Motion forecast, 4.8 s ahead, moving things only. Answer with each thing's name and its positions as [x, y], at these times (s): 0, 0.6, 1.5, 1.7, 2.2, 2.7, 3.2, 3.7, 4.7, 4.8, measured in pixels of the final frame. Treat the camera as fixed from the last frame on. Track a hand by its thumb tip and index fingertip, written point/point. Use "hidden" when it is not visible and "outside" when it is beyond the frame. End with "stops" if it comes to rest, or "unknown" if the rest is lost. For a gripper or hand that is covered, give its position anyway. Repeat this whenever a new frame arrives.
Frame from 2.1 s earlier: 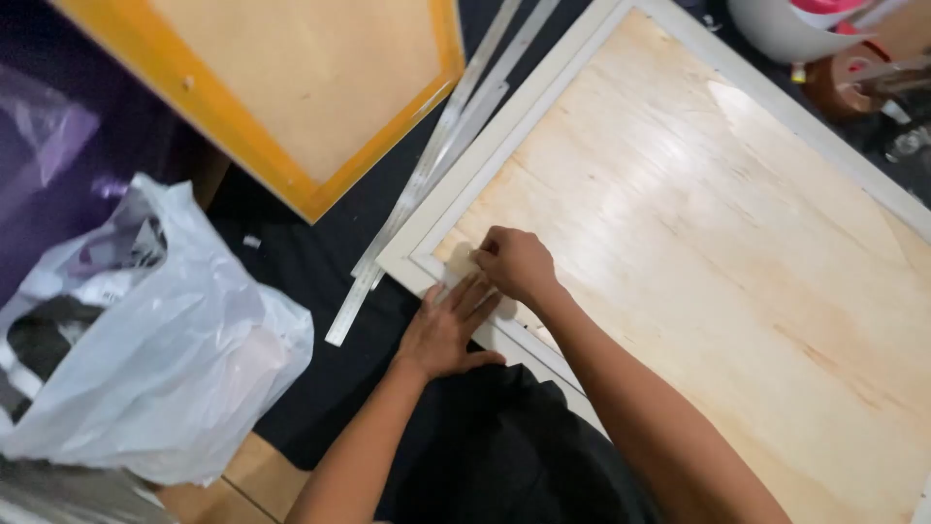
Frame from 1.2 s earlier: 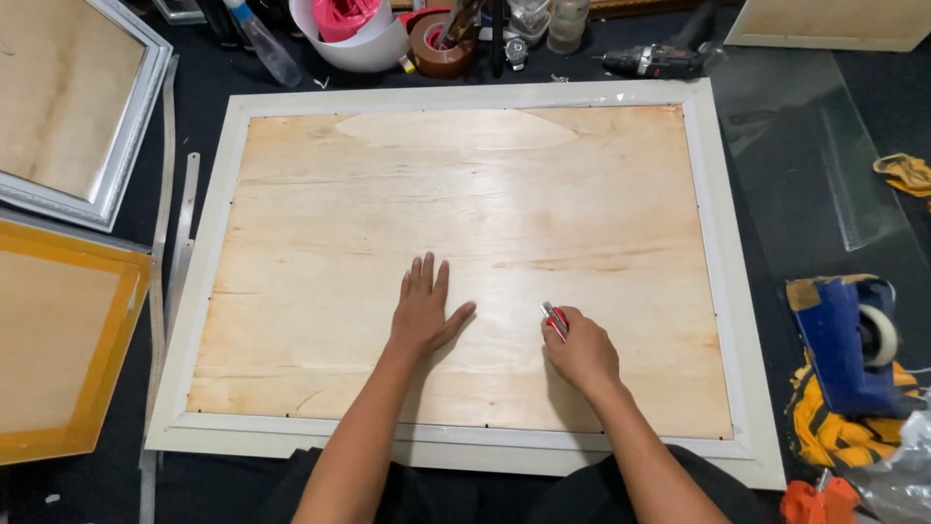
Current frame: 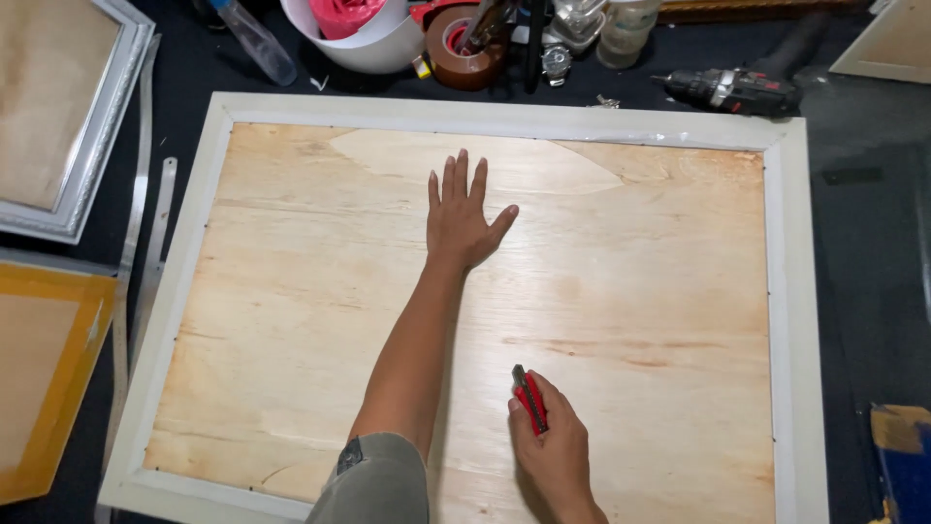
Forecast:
left hand: [515, 207]/[482, 159] [541, 191]/[520, 154] [541, 180]/[520, 145] [545, 180]/[518, 141] [430, 396]/[404, 341] [427, 364]/[408, 332] [434, 366]/[411, 322] stops
right hand: [517, 403]/[526, 375] [523, 393]/[539, 369] [517, 401]/[530, 377] [525, 396]/[535, 375] [518, 401]/[529, 368] [528, 336]/[536, 322] [537, 136]/[529, 136] [539, 132]/[532, 136] [532, 139]/[529, 131] [522, 131]/[514, 129]

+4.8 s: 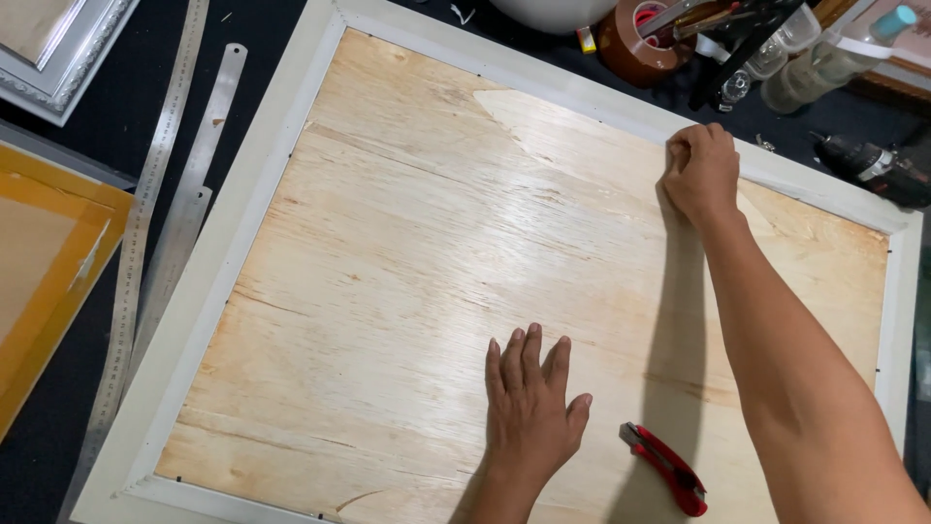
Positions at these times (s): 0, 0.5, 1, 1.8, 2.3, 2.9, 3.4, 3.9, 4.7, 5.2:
left hand: [588, 397]/[564, 340] [582, 375]/[544, 325] [583, 374]/[539, 324] [577, 379]/[533, 325] [579, 379]/[534, 324] [594, 396]/[551, 326] [593, 398]/[552, 329] [593, 398]/[553, 331] [589, 387]/[557, 330] [589, 386]/[559, 330]
right hand: [682, 151]/[672, 145] [677, 160]/[672, 151] [666, 143]/[665, 144] [675, 148]/[677, 148] [671, 160]/[671, 148] [594, 143]/[599, 131] [591, 170]/[598, 146] [587, 178]/[631, 144] [674, 159]/[668, 160] [673, 154]/[675, 147]

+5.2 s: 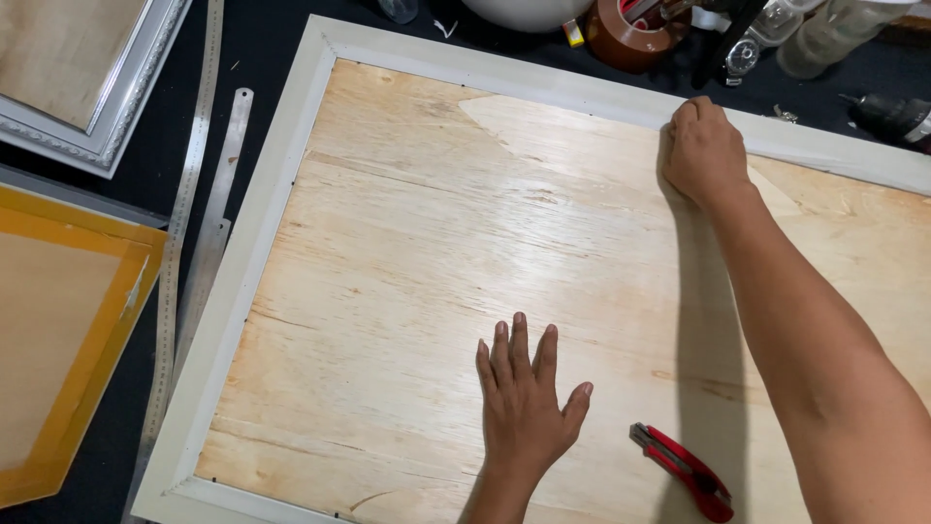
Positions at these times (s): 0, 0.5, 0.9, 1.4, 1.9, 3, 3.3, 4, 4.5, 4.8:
left hand: [587, 382]/[550, 326] [581, 348]/[550, 309] [622, 135]/[636, 116] [629, 119]/[636, 118] [612, 119]/[626, 116] [610, 124]/[602, 70] [605, 151]/[591, 86] [607, 155]/[597, 91] [605, 160]/[596, 102] [603, 159]/[593, 97]
right hand: [676, 133]/[680, 126] [671, 149]/[674, 131] [666, 137]/[669, 125] [661, 133]/[662, 126] [659, 133]/[662, 129] [654, 135]/[649, 121] [646, 126]/[648, 118] [631, 143]/[628, 124] [631, 143]/[628, 127] [609, 129]/[610, 122]

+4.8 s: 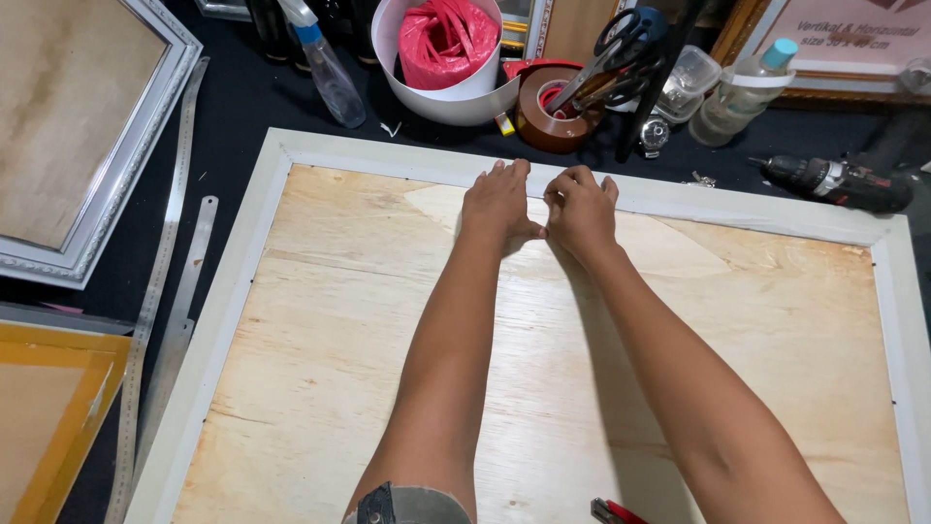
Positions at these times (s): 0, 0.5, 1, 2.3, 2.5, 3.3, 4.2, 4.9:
left hand: [542, 233]/[527, 179] [507, 214]/[489, 168] [513, 211]/[496, 165] [488, 184]/[489, 176] [465, 178]/[464, 185] [468, 183]/[465, 150] [424, 190]/[393, 156] [426, 189]/[394, 152]
right hand: [549, 203]/[548, 197] [554, 203]/[552, 194] [544, 193]/[541, 188] [534, 191]/[536, 191] [535, 189]/[538, 191] [491, 189]/[490, 182] [458, 185]/[453, 173] [441, 178]/[446, 170]

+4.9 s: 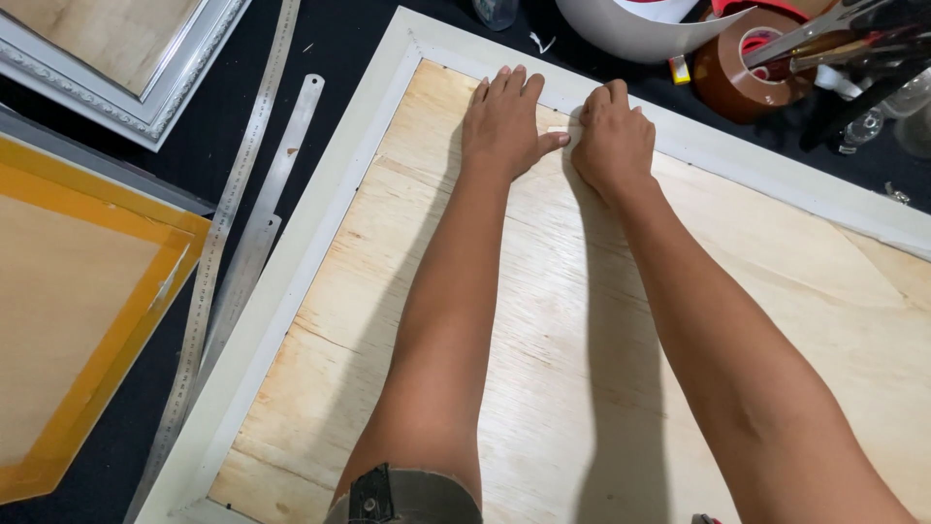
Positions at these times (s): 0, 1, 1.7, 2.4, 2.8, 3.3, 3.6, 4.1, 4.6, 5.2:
left hand: [566, 136]/[539, 82] [454, 169]/[373, 99] [454, 164]/[371, 95] stops
right hand: [584, 127]/[594, 119] [583, 127]/[580, 121] [578, 130]/[569, 110] [524, 102]/[527, 89] [525, 95]/[526, 91] [511, 83]/[520, 68] [511, 86]/[515, 61] [496, 78]/[498, 74] [501, 86]/[504, 73] [482, 82]/[487, 59]

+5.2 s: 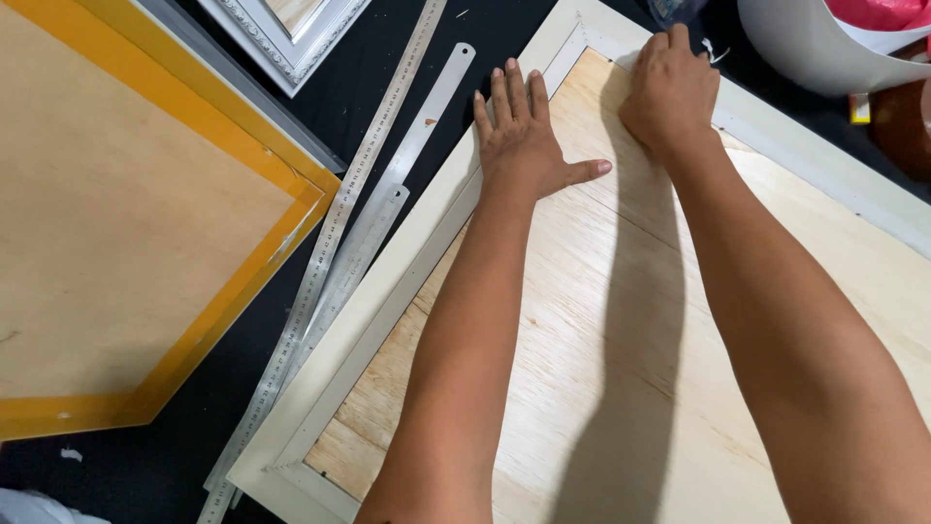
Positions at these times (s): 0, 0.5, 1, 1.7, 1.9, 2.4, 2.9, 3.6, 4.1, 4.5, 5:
left hand: [612, 167]/[532, 70] [612, 167]/[533, 70] [593, 94]/[573, 45] [631, 69]/[631, 63] [626, 67]/[631, 67] [640, 61]/[640, 61] [590, 59]/[567, 25] [599, 62]/[579, 22] outside/[688, 456] outside/[712, 486] outside
right hand: [640, 81]/[651, 57] [649, 77]/[663, 69] [656, 75]/[663, 70] [649, 89]/[658, 76] [653, 92]/[659, 81] [662, 80]/[664, 73] [645, 73]/[659, 68] [666, 230]/[736, 191] [669, 241]/[722, 201] outside/[856, 515] outside

